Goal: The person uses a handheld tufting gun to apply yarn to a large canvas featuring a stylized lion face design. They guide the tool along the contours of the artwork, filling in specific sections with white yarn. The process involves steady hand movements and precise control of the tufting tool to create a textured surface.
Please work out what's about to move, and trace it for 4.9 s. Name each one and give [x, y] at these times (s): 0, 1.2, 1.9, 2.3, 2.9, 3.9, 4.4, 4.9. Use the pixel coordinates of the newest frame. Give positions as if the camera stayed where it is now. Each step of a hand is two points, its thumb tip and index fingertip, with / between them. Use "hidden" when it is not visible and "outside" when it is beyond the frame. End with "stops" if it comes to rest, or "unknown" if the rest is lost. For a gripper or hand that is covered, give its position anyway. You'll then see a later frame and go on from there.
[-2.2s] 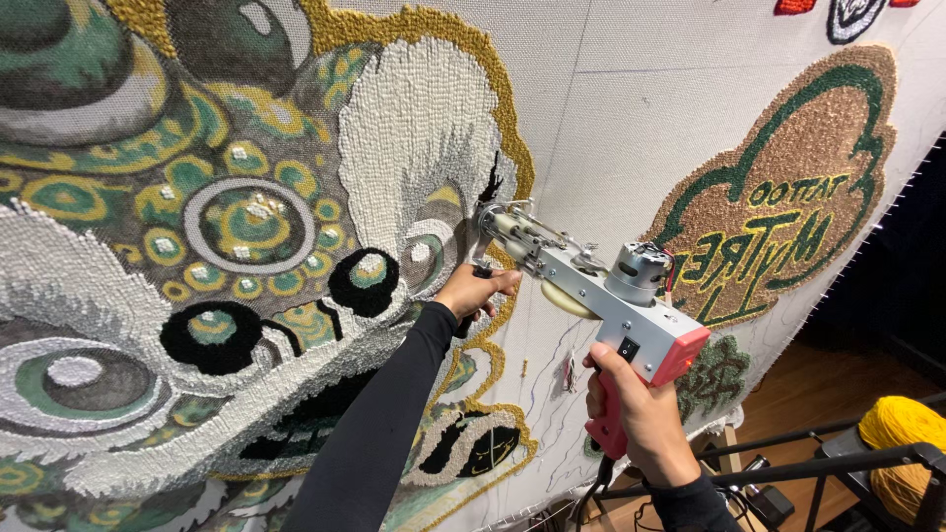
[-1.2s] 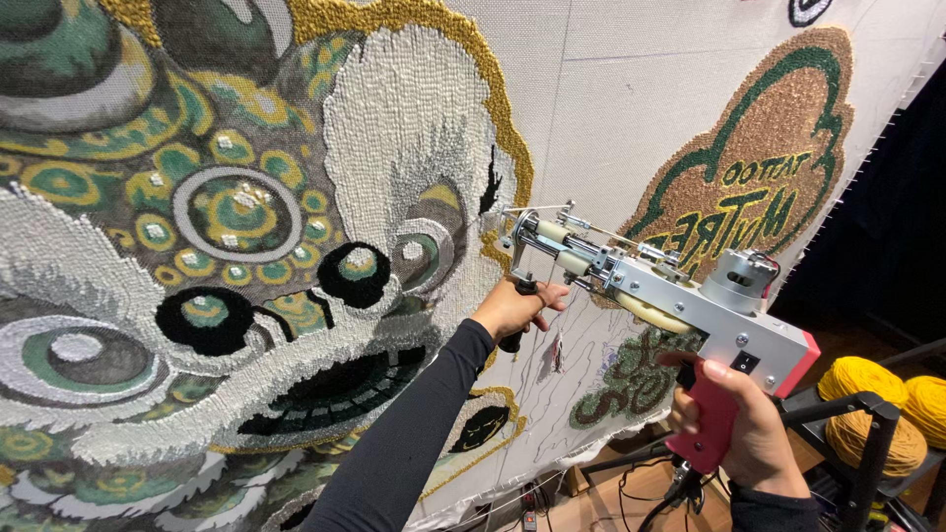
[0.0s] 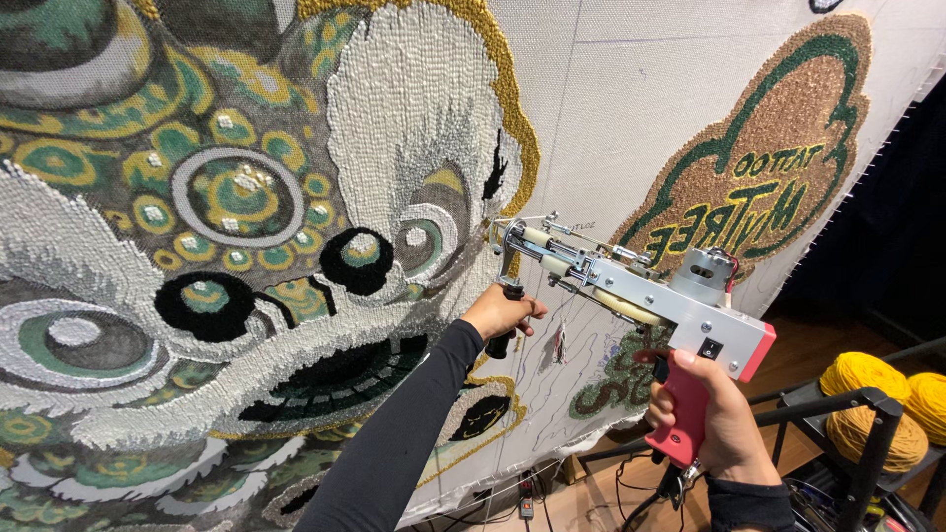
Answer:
silver and pink tufting gun: [656, 299] [623, 293] [582, 289] [583, 283] [581, 274] [647, 275] [696, 297] [661, 297]
left hand: [535, 307]/[543, 311] [530, 285]/[524, 292] [505, 269]/[500, 281] [503, 259]/[501, 269] [502, 252]/[504, 259] [537, 259]/[545, 265] [563, 286]/[560, 291] [541, 300]/[547, 300]
right hand: [681, 355]/[670, 366] [635, 342]/[625, 348] [577, 336]/[568, 350] [575, 326]/[568, 343] [573, 318]/[567, 334] [660, 328]/[626, 325] [721, 362]/[667, 350] [682, 352]/[641, 351]

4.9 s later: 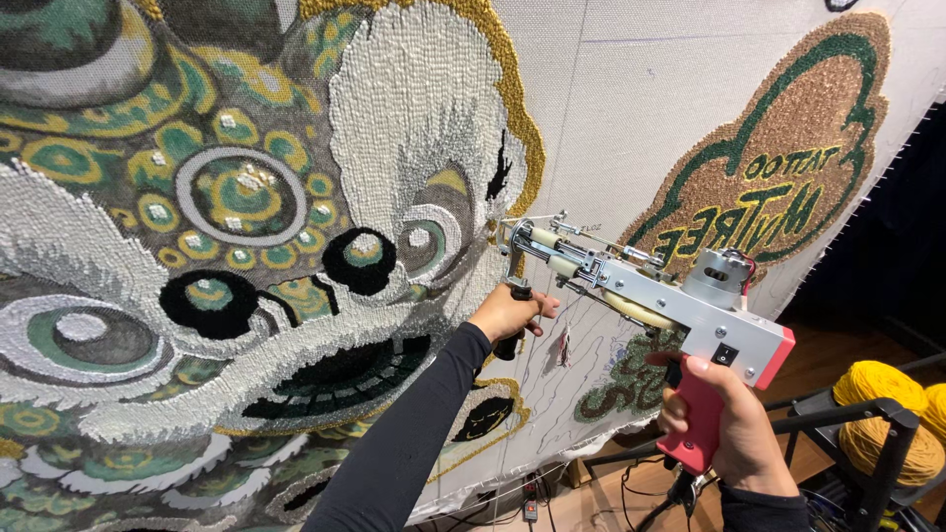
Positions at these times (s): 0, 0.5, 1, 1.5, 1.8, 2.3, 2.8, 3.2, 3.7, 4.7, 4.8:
silver and pink tufting gun: [671, 304] [659, 294] [608, 280] [606, 278] [599, 277] [601, 276] [599, 272] [598, 270] [594, 269] [610, 266] [618, 268]
left hand: [549, 304]/[554, 304] [547, 297]/[546, 303] [525, 267]/[526, 271] [520, 267]/[518, 275] [510, 259]/[509, 263] [509, 256]/[507, 261] [509, 248]/[508, 255] [508, 247]/[508, 252] [512, 246]/[513, 247] [516, 240]/[513, 249] [523, 247]/[518, 242]
right hand: [692, 362]/[650, 359] [680, 349]/[642, 353] [617, 331]/[618, 344] [612, 326]/[597, 335] [599, 322]/[589, 338] [598, 322]/[583, 335] [595, 317]/[582, 331] [594, 316]/[579, 329] [589, 315]/[582, 329] [605, 314]/[581, 329] [617, 319]/[587, 328]

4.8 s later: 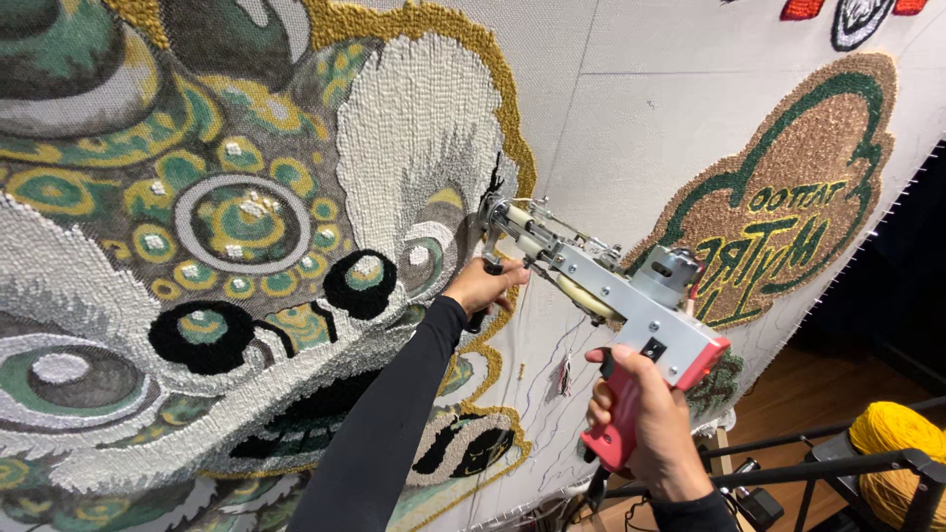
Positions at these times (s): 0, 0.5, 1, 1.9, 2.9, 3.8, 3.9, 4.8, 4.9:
silver and pink tufting gun: [622, 299] [696, 321] [697, 341] [668, 337] [621, 325] [595, 322] [598, 322] [601, 309] [604, 308]
left hand: [524, 275]/[518, 269] [562, 298]/[566, 296] [570, 317]/[572, 319] [553, 328]/[554, 334] [529, 307]/[528, 313] [512, 293]/[514, 286] [507, 294]/[509, 289] [511, 282]/[513, 273] [509, 279]/[514, 273]
right hand: [625, 354]/[594, 361] [728, 393]/[674, 389] [728, 411]/[697, 413] [697, 400]/[657, 403] [633, 386]/[609, 387] [592, 372]/[580, 385] [593, 372]/[577, 379] [595, 358]/[582, 372] [600, 358]/[585, 371]

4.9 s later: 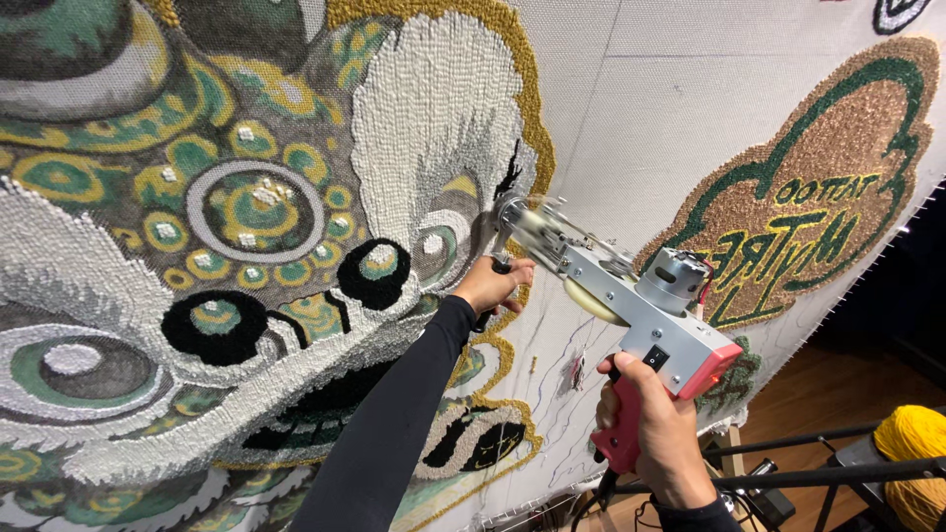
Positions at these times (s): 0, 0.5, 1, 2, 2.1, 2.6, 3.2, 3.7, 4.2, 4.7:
silver and pink tufting gun: [628, 306] [631, 304] [699, 313] [701, 331] [701, 331] [703, 330] [699, 329] [699, 331] [699, 335] [687, 319]
left hand: [527, 272]/[532, 266] [529, 274]/[532, 262] [567, 287]/[571, 282] [574, 323]/[575, 329] [574, 324]/[573, 328] [573, 325]/[571, 330] [572, 320]/[567, 330] [575, 321]/[569, 329] [575, 322]/[570, 328] [565, 304]/[559, 310]
right hand: [625, 359]/[607, 371] [626, 359]/[607, 369] [716, 377]/[694, 385] [739, 405]/[687, 404] [739, 404]/[684, 403] [737, 401]/[682, 401] [730, 399]/[678, 400] [732, 400]/[678, 399] [732, 402]/[681, 402] [713, 384]/[662, 386]

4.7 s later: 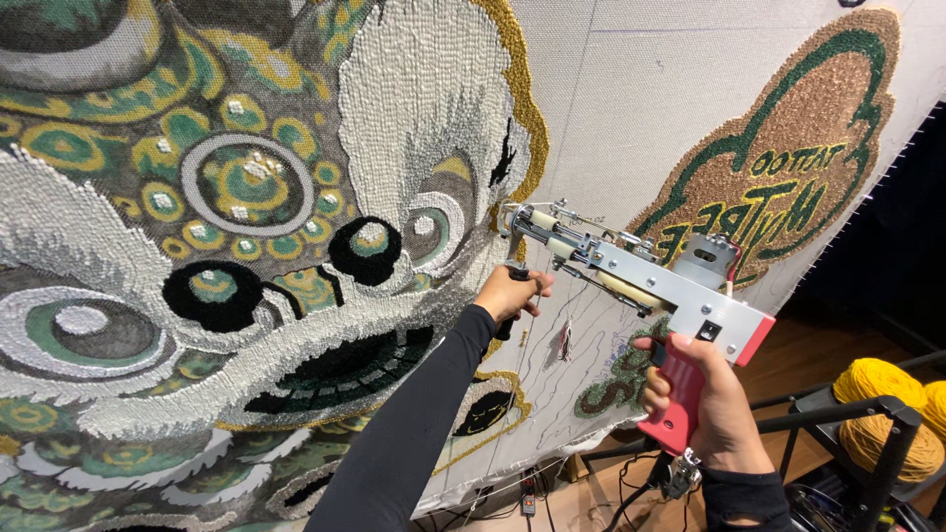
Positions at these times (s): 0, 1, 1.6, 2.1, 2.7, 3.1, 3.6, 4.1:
silver and pink tufting gun: [662, 284] [596, 281] [600, 272] [603, 270] [605, 269] [627, 269] [608, 252] [630, 263]
left hand: [550, 276]/[545, 284] [511, 257]/[508, 263] [513, 246]/[510, 253] [519, 242]/[516, 247] [519, 240]/[519, 248] [537, 250]/[534, 238] [526, 235]/[527, 239] [542, 246]/[538, 240]
right hand: [682, 338]/[637, 345] [595, 330]/[585, 337] [596, 319]/[584, 327] [598, 320]/[585, 326] [599, 316]/[595, 327] [629, 323]/[609, 321] [611, 308]/[595, 318] [635, 323]/[612, 324]

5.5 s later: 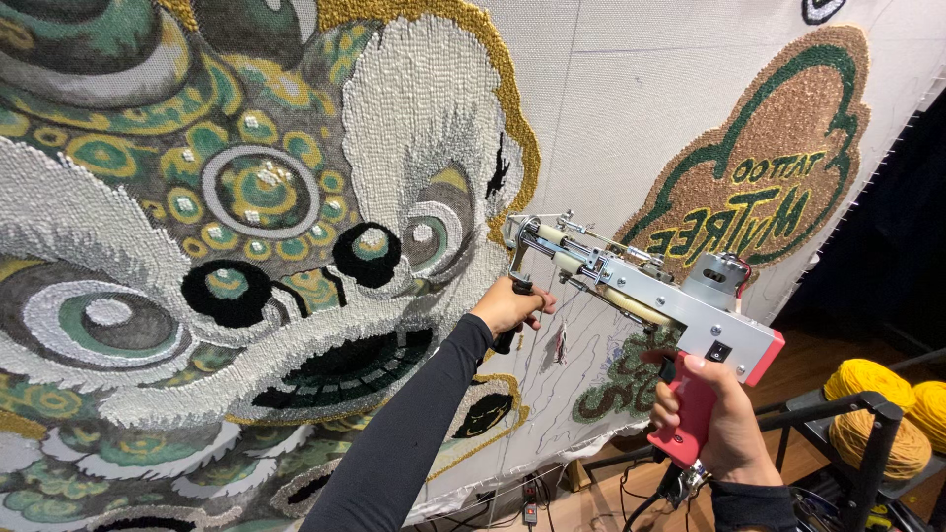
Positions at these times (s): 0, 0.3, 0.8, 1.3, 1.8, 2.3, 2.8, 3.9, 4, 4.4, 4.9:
silver and pink tufting gun: [668, 301] [659, 298] [646, 285] [594, 275] [584, 271] [588, 266] [593, 262] [630, 269] [647, 273] [686, 296] [682, 301]
left hand: [541, 302]/[550, 302] [537, 303]/[544, 305] [536, 292]/[537, 296] [516, 271]/[510, 275] [498, 251]/[493, 275] [498, 244]/[489, 269] [500, 242]/[493, 262] [535, 259]/[533, 256] [541, 261]/[543, 262] [562, 277]/[560, 283] [563, 283]/[561, 284]
right hand: [693, 362]/[650, 358] [682, 356]/[655, 361] [667, 335]/[656, 350] [597, 323]/[589, 325] [584, 315]/[579, 327] [585, 311]/[574, 323] [588, 307]/[576, 320] [633, 319]/[613, 326] [655, 327]/[648, 339] [702, 354]/[657, 351] [703, 360]/[659, 358]

